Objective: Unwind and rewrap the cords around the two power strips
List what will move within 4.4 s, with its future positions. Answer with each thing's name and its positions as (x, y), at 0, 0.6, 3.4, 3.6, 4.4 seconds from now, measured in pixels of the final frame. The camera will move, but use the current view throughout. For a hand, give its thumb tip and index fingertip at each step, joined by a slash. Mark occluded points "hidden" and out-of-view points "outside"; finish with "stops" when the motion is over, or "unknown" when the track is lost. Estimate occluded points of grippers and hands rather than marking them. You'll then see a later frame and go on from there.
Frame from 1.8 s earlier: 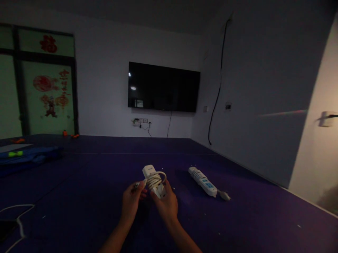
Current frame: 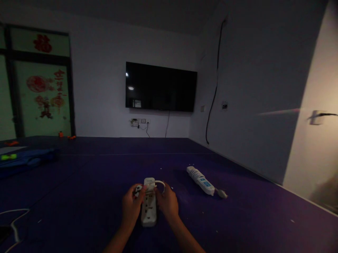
white power strip with cream cord: (149, 202) (153, 200) (156, 208) (159, 212) (125, 182)
left hand: (146, 187)/(144, 188) (159, 201)/(145, 182) (153, 214)/(156, 185) (155, 223)/(158, 181) (123, 183)/(125, 179)

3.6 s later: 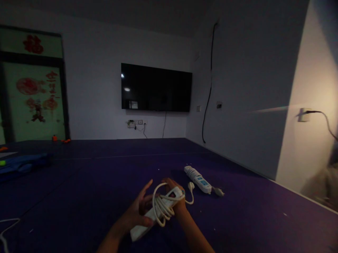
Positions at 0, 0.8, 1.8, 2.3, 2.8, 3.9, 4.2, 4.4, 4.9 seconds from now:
white power strip with cream cord: (157, 214) (122, 185) (135, 190) (146, 209) (131, 188) (140, 204) (143, 213) (145, 213) (133, 192)
left hand: (152, 224)/(155, 182) (120, 185)/(122, 182) (130, 190)/(138, 186) (138, 209)/(148, 181) (128, 187)/(135, 181) (132, 204)/(142, 190) (132, 216)/(150, 189) (134, 222)/(151, 187) (132, 191)/(133, 177)
right hand: (166, 186)/(162, 183) (160, 187)/(161, 183) (152, 199)/(148, 198) (163, 183)/(162, 172) (167, 180)/(164, 178) (162, 188)/(161, 177) (164, 188)/(160, 182) (167, 182)/(165, 180) (172, 176)/(175, 181)

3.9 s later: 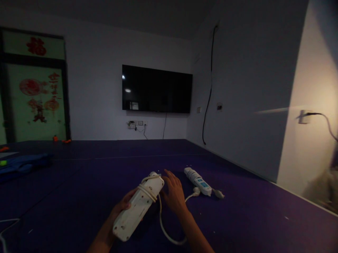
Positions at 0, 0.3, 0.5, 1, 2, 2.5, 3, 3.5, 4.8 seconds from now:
white power strip with cream cord: (139, 206) (142, 214) (144, 215) (133, 193) (143, 214) (119, 185) (123, 186) (136, 200) (128, 190)
left hand: (131, 205)/(142, 191) (130, 218)/(149, 191) (132, 224)/(150, 188) (131, 192)/(133, 178) (139, 223)/(146, 194) (117, 185)/(117, 176) (119, 186)/(125, 176) (130, 198)/(138, 183) (130, 191)/(127, 177)
right hand: (162, 189)/(160, 178) (163, 190)/(159, 183) (166, 184)/(165, 182) (172, 178)/(175, 183) (182, 176)/(177, 180) (174, 179)/(174, 174) (176, 187)/(172, 182) (166, 184)/(160, 172) (178, 178)/(177, 178)

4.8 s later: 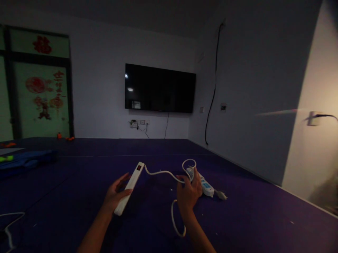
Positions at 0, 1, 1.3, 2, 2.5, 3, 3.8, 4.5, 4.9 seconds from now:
white power strip with cream cord: (130, 188) (113, 196) (112, 199) (111, 201) (115, 201) (114, 201) (106, 202) (107, 202) (111, 201)
left hand: (132, 189)/(129, 175) (114, 199)/(119, 182) (114, 200)/(121, 185) (138, 191)/(134, 175) (163, 171)/(157, 166) (139, 153)/(137, 140) (143, 159)/(135, 146) (132, 148)/(131, 151) (97, 147)/(95, 157)
right hand: (181, 178)/(179, 178) (179, 181)/(176, 181) (177, 181)/(173, 181) (170, 186)/(164, 182) (153, 202)/(145, 197) (160, 186)/(170, 171) (155, 126)/(150, 130) (133, 141)/(137, 134) (126, 195)/(121, 187)

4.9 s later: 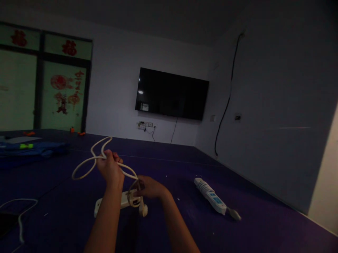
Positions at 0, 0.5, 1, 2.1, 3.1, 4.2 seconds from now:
white power strip with cream cord: (119, 202) (120, 202) (120, 201) (119, 202) (158, 201) (160, 204)
left hand: (112, 145)/(109, 155) (109, 149)/(106, 156) (114, 150)/(110, 157) (88, 149)/(92, 159) (104, 154)/(103, 157) unknown
right hand: (133, 198)/(129, 189) (135, 193)/(128, 194) (137, 195)/(128, 195) (129, 197)/(133, 198) (174, 173)/(177, 180) (178, 180)/(182, 185)

